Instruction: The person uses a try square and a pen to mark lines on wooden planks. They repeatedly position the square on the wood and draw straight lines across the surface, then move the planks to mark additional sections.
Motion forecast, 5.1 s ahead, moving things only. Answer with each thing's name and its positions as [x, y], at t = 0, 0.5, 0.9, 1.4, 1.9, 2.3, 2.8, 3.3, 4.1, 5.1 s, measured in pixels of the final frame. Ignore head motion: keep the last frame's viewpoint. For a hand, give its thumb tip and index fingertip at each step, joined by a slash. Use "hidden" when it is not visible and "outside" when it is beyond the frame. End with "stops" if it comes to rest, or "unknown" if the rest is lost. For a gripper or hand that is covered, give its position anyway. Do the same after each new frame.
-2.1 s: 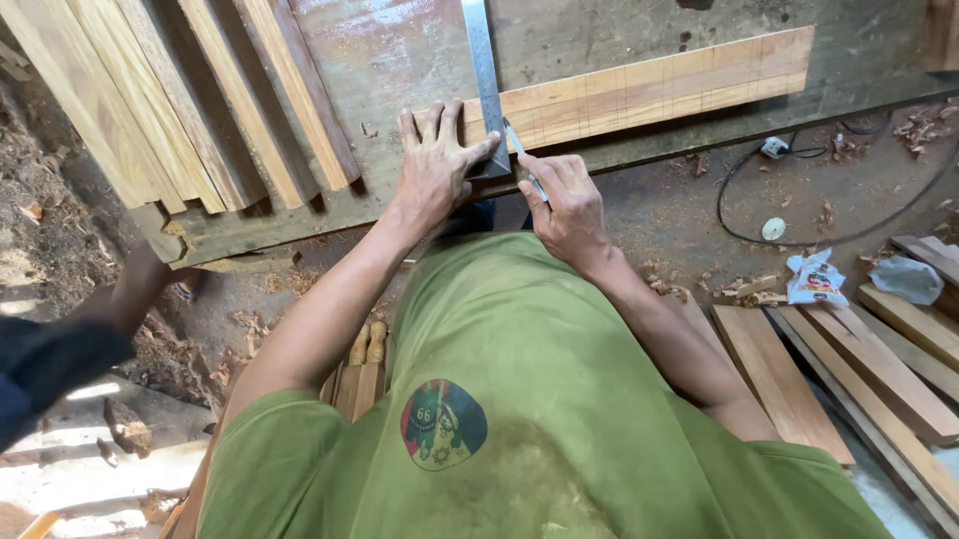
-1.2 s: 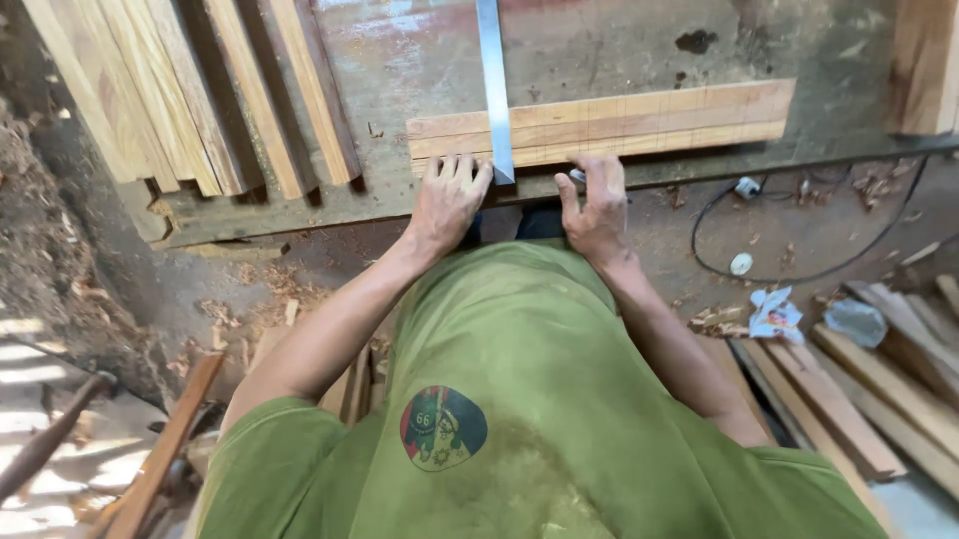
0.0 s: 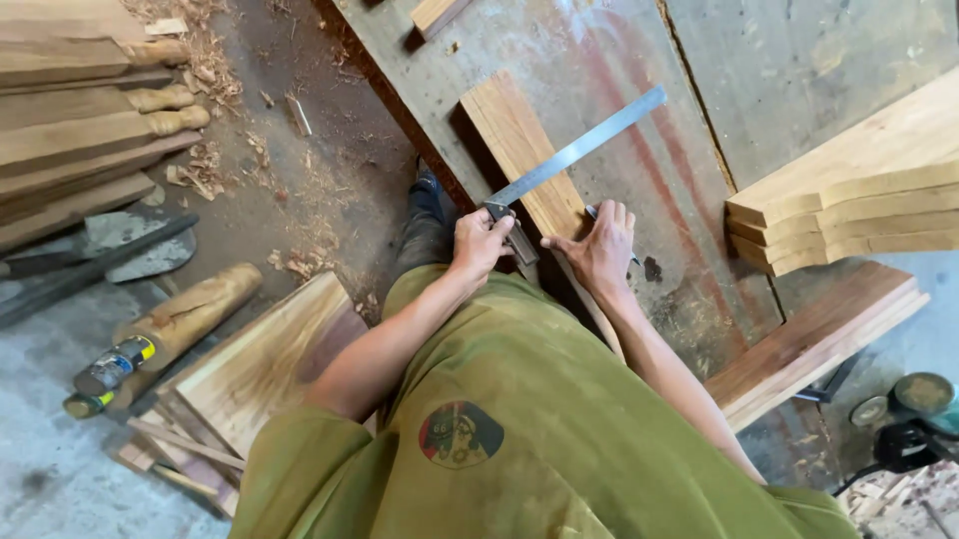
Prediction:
metal try square: [562, 159] [570, 150] [571, 150] [572, 148] [571, 148] [585, 138] [560, 157] [565, 152] [552, 131] [554, 116]
white pen: [607, 229] [611, 230] [611, 225] [614, 226] [620, 223] [561, 162] [560, 151] [601, 129] [606, 252] [605, 248]
left hand: [510, 217]/[510, 215] [521, 207]/[521, 208] [519, 208]/[520, 212] [518, 207]/[521, 210] [517, 206]/[520, 212] [518, 209]/[520, 214] [517, 209]/[519, 213] [519, 207]/[521, 211] [499, 193]/[503, 199] [499, 179]/[500, 185]
right hand: [539, 248]/[594, 218] [549, 245]/[594, 220] [553, 243]/[595, 221] [555, 241]/[596, 220] [571, 229]/[592, 208] [567, 153]/[551, 156] [559, 145]/[555, 150] [604, 115]/[602, 122] [548, 258]/[588, 215] [547, 254]/[587, 211]

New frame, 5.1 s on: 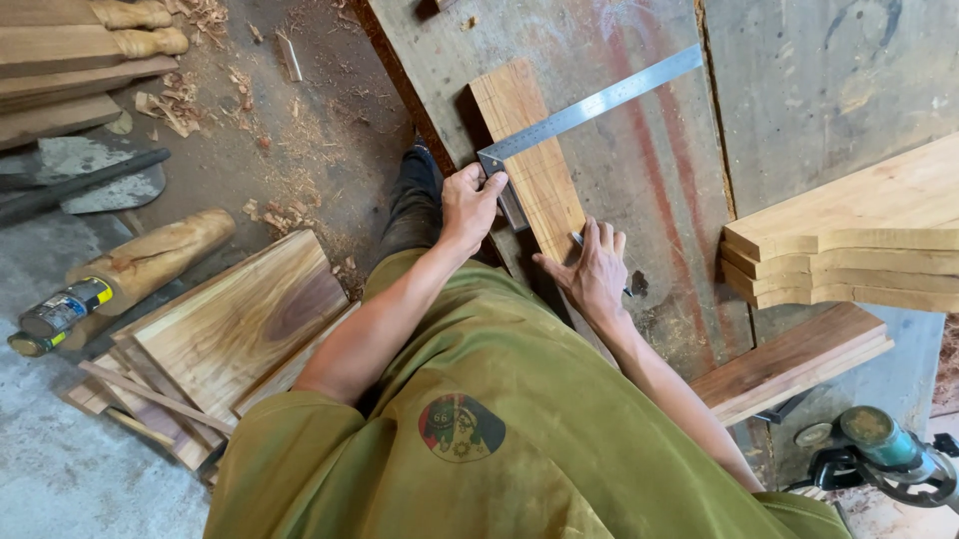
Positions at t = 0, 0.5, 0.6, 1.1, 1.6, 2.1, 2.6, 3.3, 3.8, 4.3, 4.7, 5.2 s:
metal try square: [568, 117] [567, 118] [567, 119] [568, 118] [605, 99] [556, 124] [568, 120] [564, 113] [563, 109] [565, 108] [565, 110] [592, 95]
white pen: [598, 262] [597, 263] [597, 263] [637, 165] [539, 134] [596, 107] [596, 242] [596, 239] [596, 240] [596, 240] [619, 187] [527, 123]
right hand: [539, 260]/[585, 221] [538, 261]/[584, 220] [537, 262]/[584, 220] [623, 159]/[596, 169] [538, 130]/[525, 128] [585, 96]/[593, 105] [528, 247]/[576, 208] [528, 240]/[574, 201] [527, 240]/[574, 201] [526, 240]/[575, 197] [606, 181]/[591, 181] [528, 119]/[518, 118]

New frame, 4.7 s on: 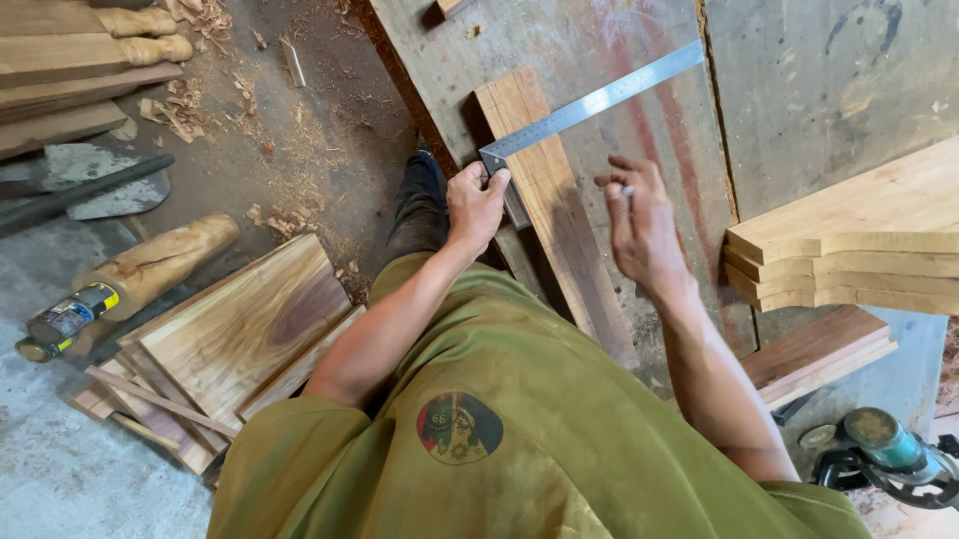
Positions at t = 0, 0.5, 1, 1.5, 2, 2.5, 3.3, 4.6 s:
metal try square: [569, 114] [597, 100] [560, 121] [563, 117] [568, 116] [562, 97] [561, 80] [536, 96]
white pen: [625, 190] [534, 129] [583, 102] [601, 94] [638, 225] [603, 242] [608, 239] [519, 68]
left hand: [500, 175]/[500, 179] [504, 174]/[489, 193] [502, 173]/[491, 193] [503, 172]/[492, 192] [503, 172]/[501, 173] [495, 160]/[493, 162] [491, 144]/[491, 146] [491, 144]/[472, 168]
right hand: [612, 185]/[597, 185] [536, 125]/[525, 124] [579, 89]/[580, 100] [599, 79]/[603, 94] [575, 200]/[599, 155] [528, 239]/[578, 200] [532, 236]/[581, 193] [530, 45]/[513, 60]

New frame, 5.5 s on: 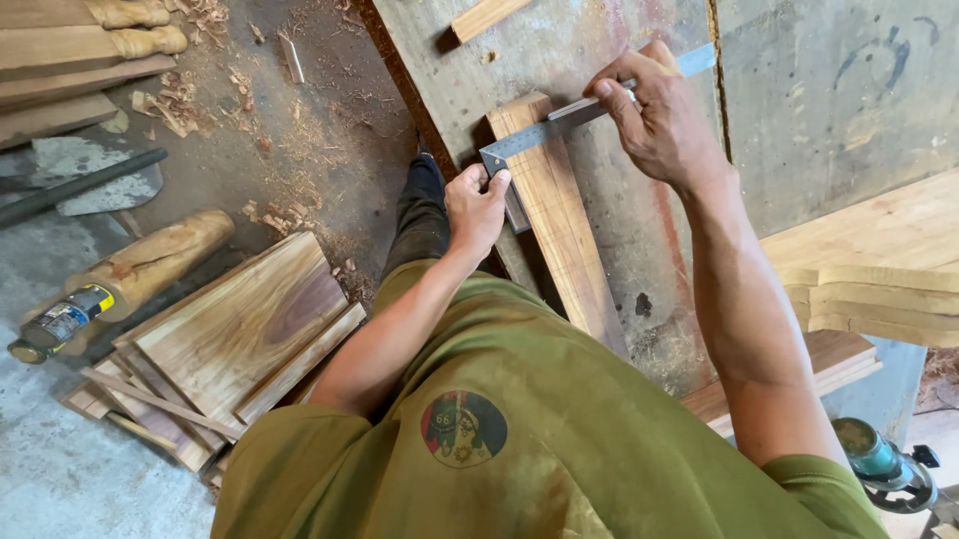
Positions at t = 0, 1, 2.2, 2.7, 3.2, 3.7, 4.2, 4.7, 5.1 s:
metal try square: [569, 118] [575, 113] [569, 96] [569, 95] [570, 95] [560, 98] [565, 99] [620, 67] [569, 111]
white pen: [589, 100] [485, 168] [607, 258] [607, 257] [606, 256] [567, 105] [574, 82] [517, 105] [594, 213]
stack of short wooden planks: [566, 235] [566, 235] [566, 235] [566, 235] [566, 235] [566, 235] [566, 235] [566, 235] [566, 255]
left hand: [504, 173]/[494, 195] [496, 171]/[496, 183] [497, 157]/[497, 160] [499, 156]/[499, 158] [498, 157]/[498, 158] [499, 155]/[502, 154] [499, 156]/[501, 163] [499, 152]/[497, 160] [500, 193]/[494, 201]
right hand: [599, 81]/[588, 97] [484, 179]/[482, 172] [538, 257]/[587, 215] [538, 257]/[586, 213] [538, 256]/[586, 213] [596, 85]/[565, 100] [582, 69]/[571, 85] [511, 113]/[525, 100] [588, 210]/[581, 201]

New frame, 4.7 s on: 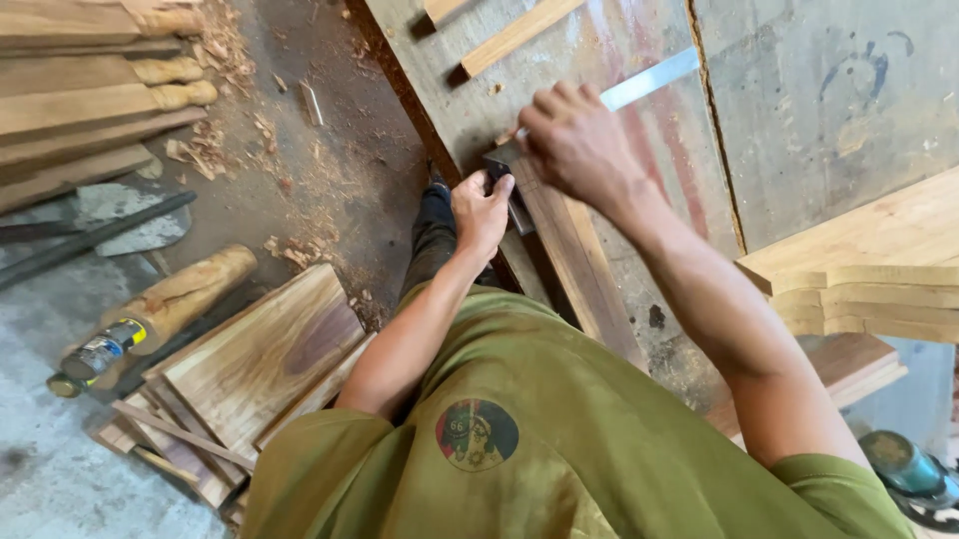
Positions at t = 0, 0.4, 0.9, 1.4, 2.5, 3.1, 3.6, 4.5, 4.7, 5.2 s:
metal try square: [614, 97] [570, 137] [674, 325] [661, 419] [703, 409] [685, 403] [679, 453] [663, 380] [673, 396] [679, 407]
white pen: [523, 133] [598, 222] [608, 415] [597, 488] [663, 418] [623, 474] [611, 473] [562, 397] [571, 395] [573, 414]
stack of short wooden planks: [580, 258] [576, 281] [578, 250] [578, 250] [596, 260] [566, 246] [561, 252] [561, 242] stops
left hand: [509, 177]/[507, 185] [511, 214]/[506, 221] [479, 317]/[483, 298] [312, 257]/[308, 246] [557, 186]/[590, 197] [495, 221]/[543, 213] [573, 307]/[615, 308] [577, 414]/[646, 409] [582, 391]/[632, 405] [585, 384]/[628, 397]
right hand: [518, 140]/[531, 129] [593, 220]/[586, 212] [579, 380]/[598, 364] [590, 447]/[603, 440] [630, 374]/[669, 367] [617, 422]/[656, 436] [628, 461]/[636, 455] [590, 385]/[591, 384] [600, 383]/[597, 380] [613, 404]/[607, 398]

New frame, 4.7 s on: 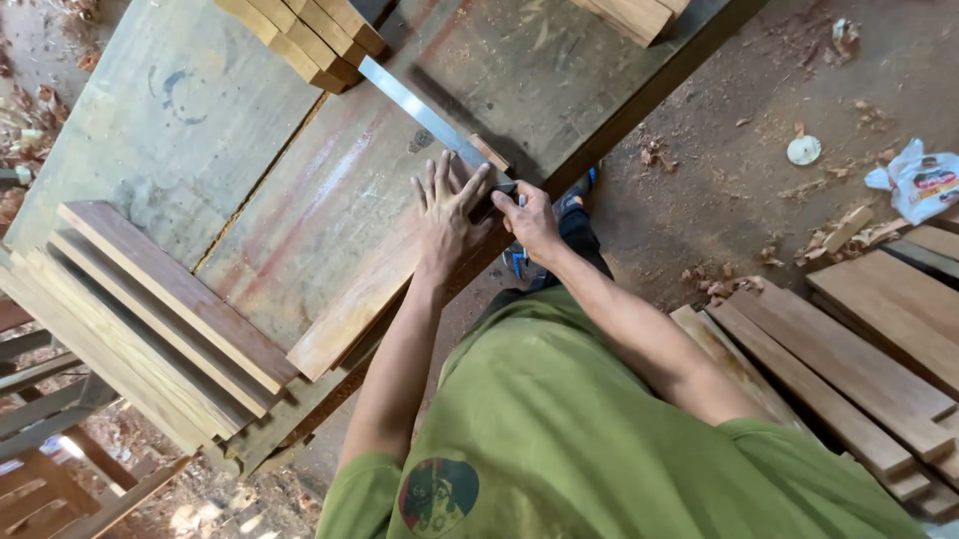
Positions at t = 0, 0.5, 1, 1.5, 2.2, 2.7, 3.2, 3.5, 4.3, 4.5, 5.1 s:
metal try square: [447, 135] [454, 124] [452, 121] [451, 125] [445, 127] [443, 125] [431, 211] [556, 84] [571, 74] [573, 74] [458, 144]
white pen: [523, 217] [530, 220] [527, 219] [602, 149] [482, 139] [546, 184] [535, 227] [614, 182] [621, 182] [626, 185] [549, 216]
left hand: [493, 224]/[486, 167] [493, 217]/[489, 164] [496, 216]/[490, 163] [495, 215]/[492, 163] [492, 217]/[492, 164] [484, 211]/[492, 165] [510, 246]/[493, 225] [477, 200]/[399, 201] [527, 181]/[494, 140] [422, 198]/[362, 192] [448, 314]/[453, 288]
right hand: [495, 193]/[495, 196] [501, 181]/[500, 187] [502, 180]/[501, 187] [588, 140]/[575, 157] [482, 146]/[469, 134] [530, 189]/[537, 190] [500, 216]/[502, 217] [603, 144]/[602, 150] [620, 143]/[615, 151] [623, 136]/[616, 144] [516, 187]/[516, 189]

